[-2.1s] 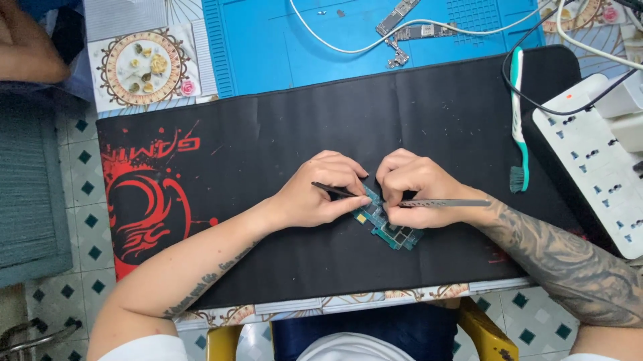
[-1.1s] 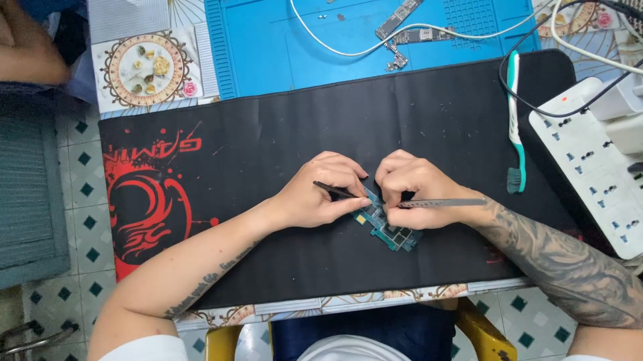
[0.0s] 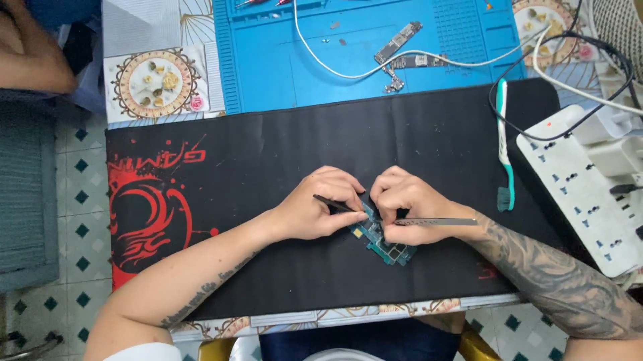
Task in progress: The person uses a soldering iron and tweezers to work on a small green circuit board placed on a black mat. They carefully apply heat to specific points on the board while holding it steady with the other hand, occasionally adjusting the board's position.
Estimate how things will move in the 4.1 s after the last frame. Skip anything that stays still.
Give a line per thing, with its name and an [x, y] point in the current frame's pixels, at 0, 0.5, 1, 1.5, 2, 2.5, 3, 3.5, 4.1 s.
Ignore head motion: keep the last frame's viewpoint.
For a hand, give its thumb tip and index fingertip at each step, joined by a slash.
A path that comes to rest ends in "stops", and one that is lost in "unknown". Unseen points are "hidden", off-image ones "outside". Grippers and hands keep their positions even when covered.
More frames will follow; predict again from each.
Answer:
silver perforated tweezers: [428, 222] [425, 219] [426, 223] [426, 220] [426, 226] [422, 214] [431, 215] [428, 209] [418, 245]
right hand: [383, 221]/[392, 228] [382, 222]/[393, 228] [384, 224]/[395, 231] [382, 221]/[392, 227] [381, 224]/[393, 230] [380, 223]/[393, 229] [382, 221]/[396, 229] [382, 208]/[393, 215] [370, 225]/[390, 231]

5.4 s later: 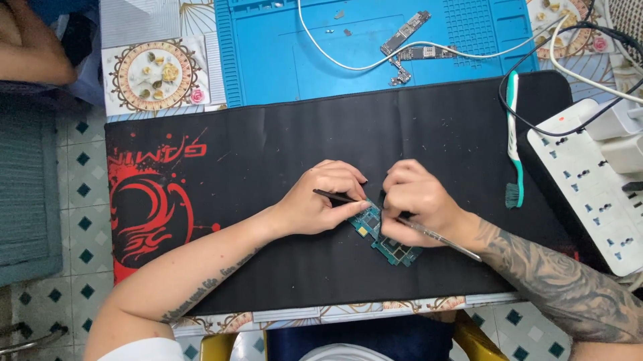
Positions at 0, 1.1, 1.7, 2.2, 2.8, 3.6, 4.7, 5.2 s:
silver perforated tweezers: [431, 235] [423, 237] [422, 240] [423, 239] [438, 212] [422, 219] stops
thin black precision tool: [338, 197] [339, 198] [339, 198] [339, 199] [333, 191] [333, 185] [330, 183] [332, 188]
left hand: [366, 204]/[360, 208] [367, 207]/[361, 210] [367, 206]/[361, 209] [367, 207]/[361, 210] [365, 199]/[358, 205] [358, 196]/[350, 204] stops
right hand: [382, 207]/[398, 219] [376, 209]/[393, 221] [381, 213]/[394, 223] [380, 214]/[395, 225] [383, 199]/[392, 207] [376, 206]/[387, 215] stops

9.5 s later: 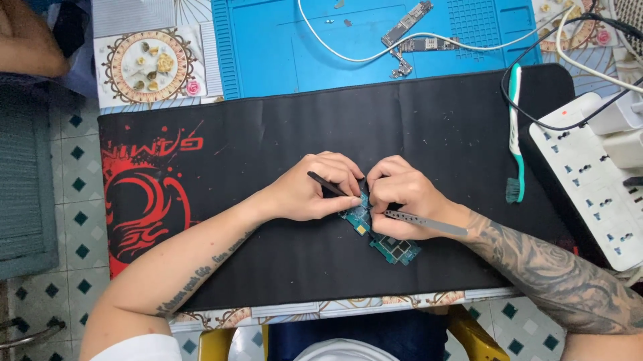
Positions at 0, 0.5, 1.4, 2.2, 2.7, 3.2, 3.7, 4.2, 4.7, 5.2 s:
small green circuit board: [381, 233] [380, 233] [381, 233] [381, 233] [381, 233] [381, 234] [381, 234] [381, 235] [374, 228] [369, 200]
silver perforated tweezers: [419, 222] [419, 222] [420, 222] [422, 220] [420, 220] [420, 223] [420, 222] [422, 224] [402, 258] [413, 207]
right hand: [375, 207]/[382, 217] [376, 207]/[383, 218] [376, 208]/[384, 219] [376, 207]/[384, 218] [377, 206]/[384, 217] [376, 208]/[384, 221] [377, 207]/[385, 219] [378, 210]/[386, 221] [376, 248]/[376, 235] [397, 192]/[399, 184]

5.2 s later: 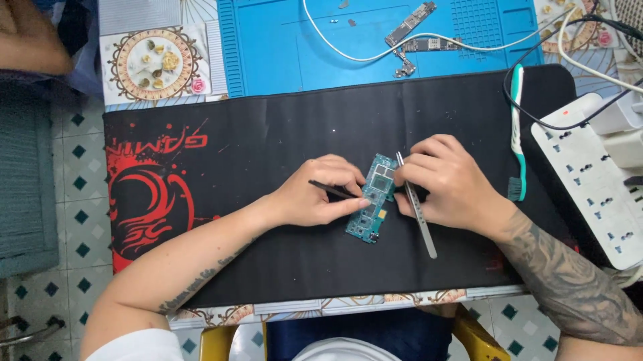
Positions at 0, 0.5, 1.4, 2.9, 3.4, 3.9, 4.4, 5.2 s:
silver perforated tweezers: [416, 206] [405, 189] [441, 180] [433, 224] stops
thin black precision tool: [335, 191] [337, 216] [342, 216] [347, 216] stops
left hand: [367, 200]/[360, 200] [378, 220]/[368, 220] [375, 231]/[367, 228] stops
right hand: [400, 191]/[402, 183] [387, 177]/[386, 165] [411, 170]/[393, 176] [392, 234]/[402, 240] stops

